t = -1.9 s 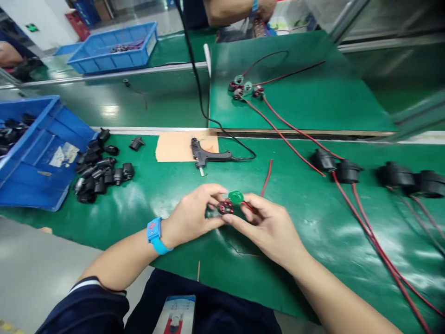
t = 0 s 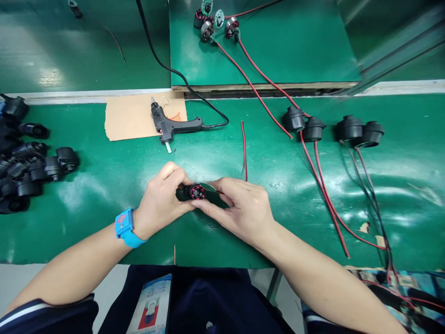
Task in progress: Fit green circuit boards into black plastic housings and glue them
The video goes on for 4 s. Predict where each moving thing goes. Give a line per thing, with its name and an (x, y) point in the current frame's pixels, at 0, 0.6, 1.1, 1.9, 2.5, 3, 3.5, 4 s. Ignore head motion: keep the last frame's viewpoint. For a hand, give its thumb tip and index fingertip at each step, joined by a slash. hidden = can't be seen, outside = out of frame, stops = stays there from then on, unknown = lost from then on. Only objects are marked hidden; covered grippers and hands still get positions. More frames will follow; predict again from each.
green circuit board with coil and red wire: (199, 192) (198, 191) (199, 192) (206, 194) (206, 183) (270, 137) hidden hidden
small black plastic housing: (184, 193) (183, 192) (182, 193) (203, 195) (193, 185) (257, 131) (257, 127) (257, 124)
green circuit board with coil and red wire: (208, 30) (208, 30) (208, 30) (208, 30) (208, 30) (208, 30) (205, 31) (193, 134)
left hand: (204, 197)/(190, 190) (204, 197)/(188, 190) (203, 196)/(190, 189) (194, 190)/(193, 198) (206, 193)/(199, 177) (261, 133)/(266, 111) (196, 190)/(196, 183) (158, 161)/(171, 146)
right hand: (194, 200)/(207, 194) (197, 204)/(202, 181) (204, 202)/(201, 175) (199, 201)/(195, 181) (227, 190)/(228, 196) (277, 159)/(290, 158) (198, 36)/(213, 22) (183, 145)/(183, 123)

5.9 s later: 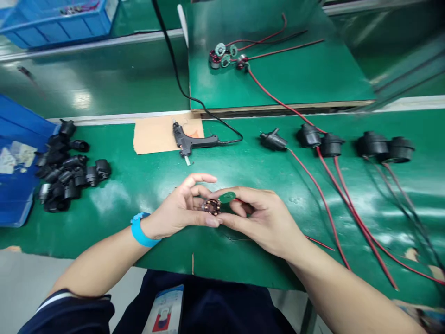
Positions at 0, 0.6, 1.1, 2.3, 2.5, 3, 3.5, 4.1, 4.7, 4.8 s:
green circuit board with coil and red wire: (218, 203) (225, 196) (240, 182) (214, 195) (212, 198) (214, 199) (211, 198) (218, 198) (226, 185) (239, 180)
small black plastic housing: (103, 170) (106, 167) (203, 199) (204, 199) (205, 201) (205, 202) (206, 201) (210, 204) (211, 191) (224, 181)
left hand: (222, 227)/(217, 181) (117, 167)/(100, 168) (206, 210)/(209, 192) (212, 211)/(211, 195) (213, 213)/(212, 197) (212, 211)/(213, 197) (213, 211)/(212, 194) (215, 211)/(216, 200) (218, 200)/(219, 185) (228, 191)/(233, 178)
right hand: (214, 214)/(212, 202) (217, 209)/(214, 194) (231, 196)/(230, 180) (220, 206)/(213, 181) (223, 196)/(213, 191) (211, 211)/(211, 195) (228, 207)/(213, 184) (215, 209)/(212, 187) (226, 207)/(224, 180) (249, 202)/(241, 173)

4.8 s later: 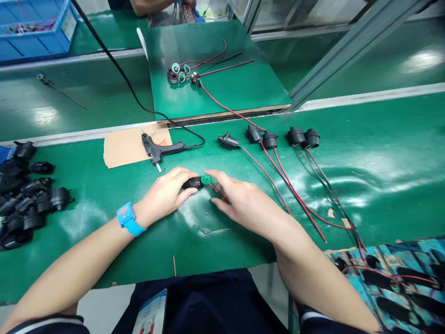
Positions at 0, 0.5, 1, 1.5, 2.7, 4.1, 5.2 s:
green circuit board with coil and red wire: (206, 180) (236, 157) stops
small black plastic housing: (193, 183) (226, 152) stops
green circuit board with coil and red wire: (195, 79) (195, 79) (189, 86) (173, 188) (175, 187) (182, 200) (183, 197)
small black plastic housing: (60, 198) (60, 198) (60, 198) (60, 198) (60, 198) hidden (171, 201)
left hand: (196, 191)/(199, 179) (225, 180)/(227, 164) (169, 196)/(169, 184) (172, 190)/(177, 183) (172, 200)/(166, 198) (68, 180)/(49, 182) (186, 207)/(177, 186)
right hand: (215, 198)/(205, 173) (233, 126)/(234, 116) (190, 82)/(195, 87) (182, 186)/(173, 182) (186, 186)/(187, 188) (180, 211)/(179, 205) (183, 204)/(179, 194)

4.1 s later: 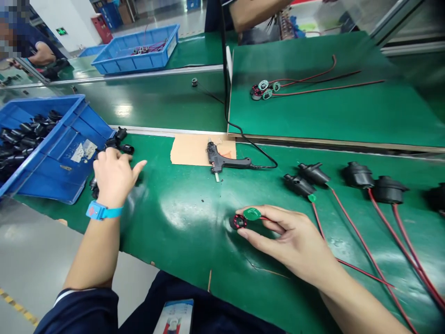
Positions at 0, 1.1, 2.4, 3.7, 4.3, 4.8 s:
small black plastic housing: (314, 174) (314, 174) (314, 174) (314, 174) (314, 174) (342, 154)
green circuit board with coil and red wire: (245, 218) (255, 211) (263, 216) (364, 199) (379, 188) (379, 188)
small black plastic housing: hidden (231, 213) (236, 223) (314, 188) (326, 178) (326, 163)
large black housing with red wire: (389, 190) (389, 190) (389, 190) (389, 190) (389, 190) (414, 194)
left hand: (147, 162)/(134, 159) (244, 227)/(241, 200) (239, 230)/(240, 221) (305, 189)/(322, 185) (310, 193)/(329, 172) (302, 213)/(333, 188)
right hand: (240, 229)/(237, 220) (245, 223)/(241, 210) (241, 227)/(236, 208) (418, 296)/(415, 285) (419, 181)/outside (323, 171)/(324, 155)

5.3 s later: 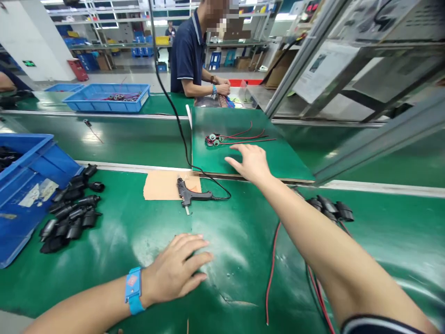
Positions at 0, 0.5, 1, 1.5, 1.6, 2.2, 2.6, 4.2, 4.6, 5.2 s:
small black plastic housing: (273, 191) (281, 195) (292, 201) (292, 201) (292, 201) (292, 201) (292, 201) hidden hidden hidden
small black plastic housing: (266, 199) (277, 203) (277, 203) (277, 203) (277, 203) (277, 203) (277, 203) hidden hidden hidden
green circuit board with coil and red wire: (215, 143) (217, 162) (210, 257) (212, 256) (210, 258) (213, 254) (218, 244) (226, 252) (216, 257) (215, 257)
small black plastic housing: (97, 186) (97, 186) (97, 186) (97, 186) (97, 186) (97, 186) (103, 183) (200, 258) (204, 257) (203, 257)
large black housing with red wire: (310, 217) (315, 223) (322, 232) (322, 232) (322, 232) hidden hidden hidden hidden hidden
left hand: (203, 276)/(211, 259) (193, 255)/(190, 228) (209, 268)/(204, 251) (209, 266)/(204, 250) (209, 265)/(204, 252) (175, 235)/(179, 215) (106, 188)/(109, 181) (207, 267)/(214, 253) (215, 272)/(211, 239) (213, 271)/(209, 235)
right hand: (227, 157)/(232, 149) (213, 166)/(214, 165) (216, 266)/(210, 246) (207, 271)/(202, 248) (206, 268)/(202, 250) (208, 263)/(204, 250) (212, 252)/(210, 239) (221, 259)/(216, 244) (224, 258)/(215, 240) (221, 264)/(218, 249)

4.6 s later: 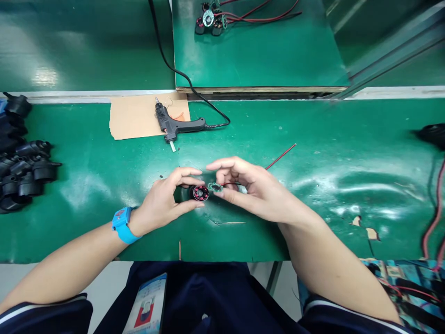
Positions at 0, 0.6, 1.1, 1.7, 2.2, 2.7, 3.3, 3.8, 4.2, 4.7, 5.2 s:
black hot glue gun: (175, 125) (175, 125) (175, 125) (175, 125) (175, 125) (175, 125) (175, 125) (218, 127) (265, 181) (238, 190) (236, 187)
green circuit board with coil and red wire: (207, 190) (206, 191) (205, 191) (211, 195) (197, 183) (196, 183) (172, 174) (160, 172) (165, 174) stops
small black plastic housing: (193, 193) (193, 192) (190, 193) (196, 197) (187, 186) (184, 190) (158, 179) (144, 179) (149, 183) stops
left hand: (205, 205)/(201, 174) (203, 204)/(198, 170) (201, 202)/(195, 184) (198, 202)/(203, 190) (194, 194)/(187, 170) (196, 194)/(195, 176) (176, 182)/(170, 170) (164, 178)/(157, 166) (169, 181)/(162, 169) stops
right hand: (216, 191)/(206, 174) (212, 198)/(209, 183) (211, 196)/(203, 177) (204, 201)/(197, 179) (210, 186)/(210, 181) (204, 191)/(206, 191) (193, 147)/(186, 130) (214, 143)/(212, 116) (230, 170)/(240, 143) (232, 171)/(218, 150) (227, 175)/(219, 159)

